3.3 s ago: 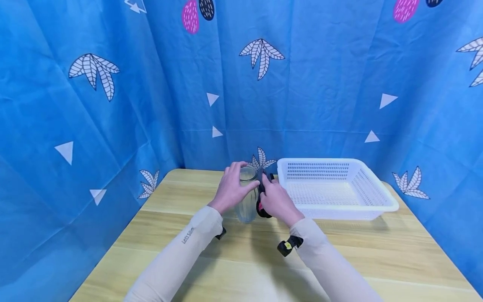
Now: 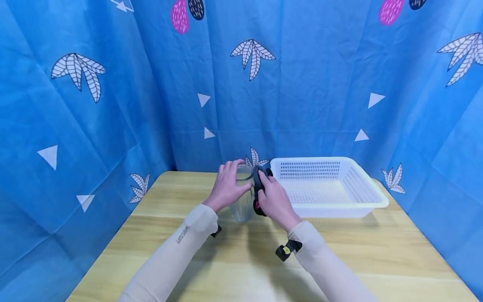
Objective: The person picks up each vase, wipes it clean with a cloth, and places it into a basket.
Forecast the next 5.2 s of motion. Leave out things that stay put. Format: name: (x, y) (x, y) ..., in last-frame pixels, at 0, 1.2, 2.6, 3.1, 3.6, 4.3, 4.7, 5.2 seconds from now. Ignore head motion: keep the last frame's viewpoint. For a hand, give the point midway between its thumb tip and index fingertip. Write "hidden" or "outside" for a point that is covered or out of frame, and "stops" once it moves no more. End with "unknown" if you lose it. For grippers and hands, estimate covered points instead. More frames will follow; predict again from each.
dark gray and pink cloth: (260, 191) (261, 209) (258, 215) (259, 206) (259, 193) (257, 215) (259, 201) (259, 195)
right hand: (257, 179) (257, 195) (255, 205) (256, 195) (256, 181) (255, 205) (257, 189) (257, 184)

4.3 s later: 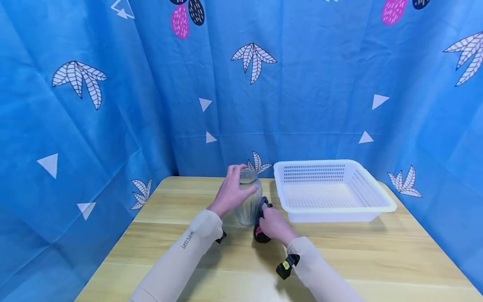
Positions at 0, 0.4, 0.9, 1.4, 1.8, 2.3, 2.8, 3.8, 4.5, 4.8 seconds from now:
dark gray and pink cloth: (261, 221) (263, 207) (263, 200) (261, 222) (263, 218) (262, 197) (262, 205) (263, 204) (262, 207) (261, 222)
right hand: (259, 211) (261, 195) (260, 189) (259, 211) (260, 206) (259, 186) (261, 193) (259, 192) (259, 196) (258, 212)

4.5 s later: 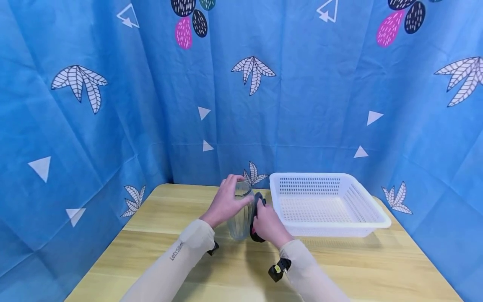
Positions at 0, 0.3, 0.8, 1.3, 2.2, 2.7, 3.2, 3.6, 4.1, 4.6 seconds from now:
dark gray and pink cloth: (257, 219) (255, 234) (257, 222) (257, 212) (257, 219) (257, 208) (255, 232) (257, 221) (256, 210) (254, 227)
right hand: (254, 207) (253, 223) (255, 209) (253, 198) (254, 207) (252, 197) (250, 220) (254, 208) (252, 198) (251, 217)

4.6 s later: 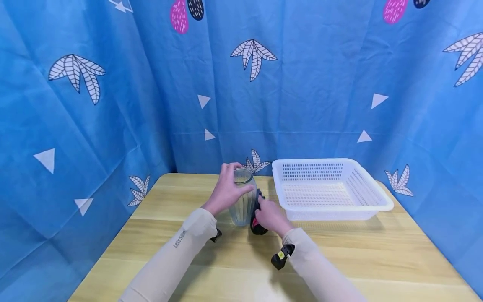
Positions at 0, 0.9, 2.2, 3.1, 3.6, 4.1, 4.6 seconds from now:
dark gray and pink cloth: (257, 213) (259, 194) (260, 203) (258, 218) (261, 197) (258, 202) (258, 217)
right hand: (254, 203) (255, 185) (256, 191) (253, 208) (255, 186) (255, 191) (253, 205)

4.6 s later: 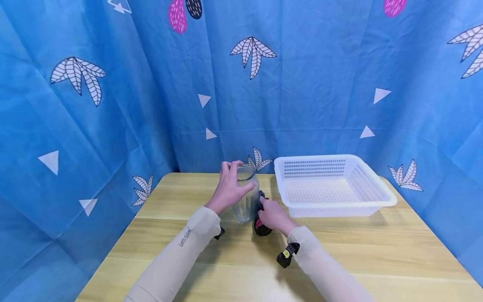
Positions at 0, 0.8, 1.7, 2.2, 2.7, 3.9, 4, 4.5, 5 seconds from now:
dark gray and pink cloth: (261, 215) (262, 198) (261, 200) (263, 196) (261, 217) (261, 213) (262, 216) (262, 208) (262, 190)
right hand: (256, 203) (256, 185) (257, 188) (256, 184) (257, 208) (258, 202) (257, 206) (257, 198) (257, 180)

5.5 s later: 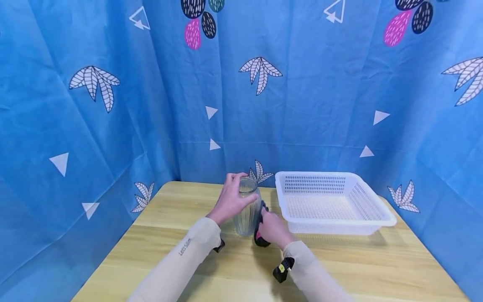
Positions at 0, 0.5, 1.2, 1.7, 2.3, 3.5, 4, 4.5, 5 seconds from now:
dark gray and pink cloth: (261, 225) (263, 230) (265, 200) (262, 225) (263, 217) (261, 227) (265, 212) (264, 199) (262, 218)
right hand: (259, 215) (259, 219) (261, 191) (259, 217) (259, 206) (257, 217) (261, 201) (259, 188) (258, 208)

